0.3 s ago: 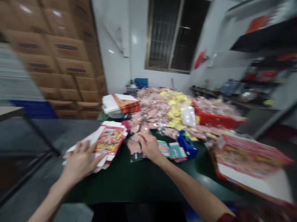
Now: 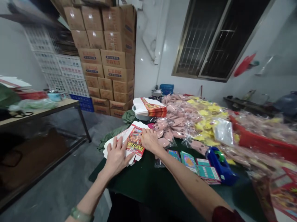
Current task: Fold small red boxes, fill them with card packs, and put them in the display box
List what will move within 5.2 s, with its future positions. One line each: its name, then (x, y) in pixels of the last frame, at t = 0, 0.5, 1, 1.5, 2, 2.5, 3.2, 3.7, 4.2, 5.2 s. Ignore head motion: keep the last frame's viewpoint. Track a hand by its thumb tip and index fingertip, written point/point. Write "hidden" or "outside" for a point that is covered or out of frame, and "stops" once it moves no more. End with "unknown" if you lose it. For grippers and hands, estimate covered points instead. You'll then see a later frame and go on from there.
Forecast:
red printed small box: (133, 142) (137, 141) (187, 175) (174, 169) (180, 177) (186, 180) (187, 183) (189, 185) (182, 181) (180, 179)
left hand: (132, 151)/(128, 140) (132, 151)/(125, 137) (187, 181)/(177, 162) (173, 170)/(167, 162) (177, 173)/(172, 158) (179, 166)/(179, 160) (185, 179)/(190, 176) (185, 180)/(193, 178) (181, 181)/(178, 165) (179, 178)/(174, 163)
right hand: (141, 134)/(143, 131) (139, 127)/(145, 127) (186, 167)/(190, 174) (200, 164)/(208, 159) (201, 179)/(201, 172) (211, 178)/(205, 171) (211, 185)/(205, 177) (211, 187)/(205, 179) (214, 185)/(216, 169) (241, 171)/(237, 171)

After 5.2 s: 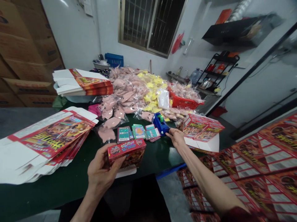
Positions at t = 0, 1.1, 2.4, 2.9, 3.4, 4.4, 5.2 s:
red printed small box: (127, 154) (130, 164) (125, 157) hidden hidden (119, 163) (129, 163)
yellow toy in clear bag: hidden hidden hidden (163, 114) (159, 115) (169, 140) (139, 153)
left hand: (122, 156)/(114, 145) (124, 165)/(125, 153) (127, 161)/(121, 162) unknown
right hand: (170, 126)/(169, 127) (135, 160)/(135, 172) (154, 106)/(150, 106) (154, 107)/(155, 106) (165, 121)/(163, 122) (173, 143)/(176, 140) (145, 158)/(140, 141)

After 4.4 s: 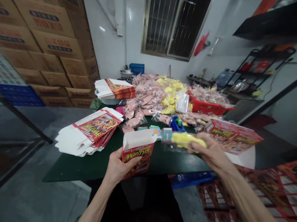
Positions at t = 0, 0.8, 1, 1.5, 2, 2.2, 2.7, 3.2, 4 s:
red printed small box: (138, 154) (147, 154) (144, 153) (128, 157) (117, 158) (115, 159) (100, 162) (97, 164) (135, 154)
yellow toy in clear bag: (186, 141) (156, 143) (144, 150) (126, 158) hidden hidden hidden hidden hidden
green card pack with orange picture: (155, 131) (155, 131) (155, 131) (155, 131) (155, 131) (156, 132) (153, 130) (148, 132) hidden
left hand: (140, 157)/(137, 150) (150, 162)/(147, 152) (147, 163)/(142, 155) (123, 161)/(106, 153) (115, 160)/(95, 151) (113, 161)/(91, 152) (100, 162)/(70, 155) (94, 165)/(67, 157) (134, 159)/(120, 141)
right hand: (189, 144)/(193, 142) (161, 148)/(158, 133) (156, 151)/(150, 154) (163, 145)/(159, 141) (159, 136)/(158, 138) (159, 137)/(157, 139) (150, 126)/(146, 125) (144, 139)/(145, 136) (159, 138)/(152, 136)

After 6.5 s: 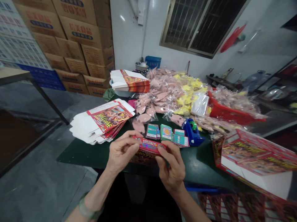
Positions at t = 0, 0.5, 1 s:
left hand: (140, 147)/(142, 145) (148, 150)/(145, 145) (149, 150)/(145, 144)
right hand: (160, 155)/(158, 148) (207, 136)/(205, 136) (204, 128)/(203, 129)

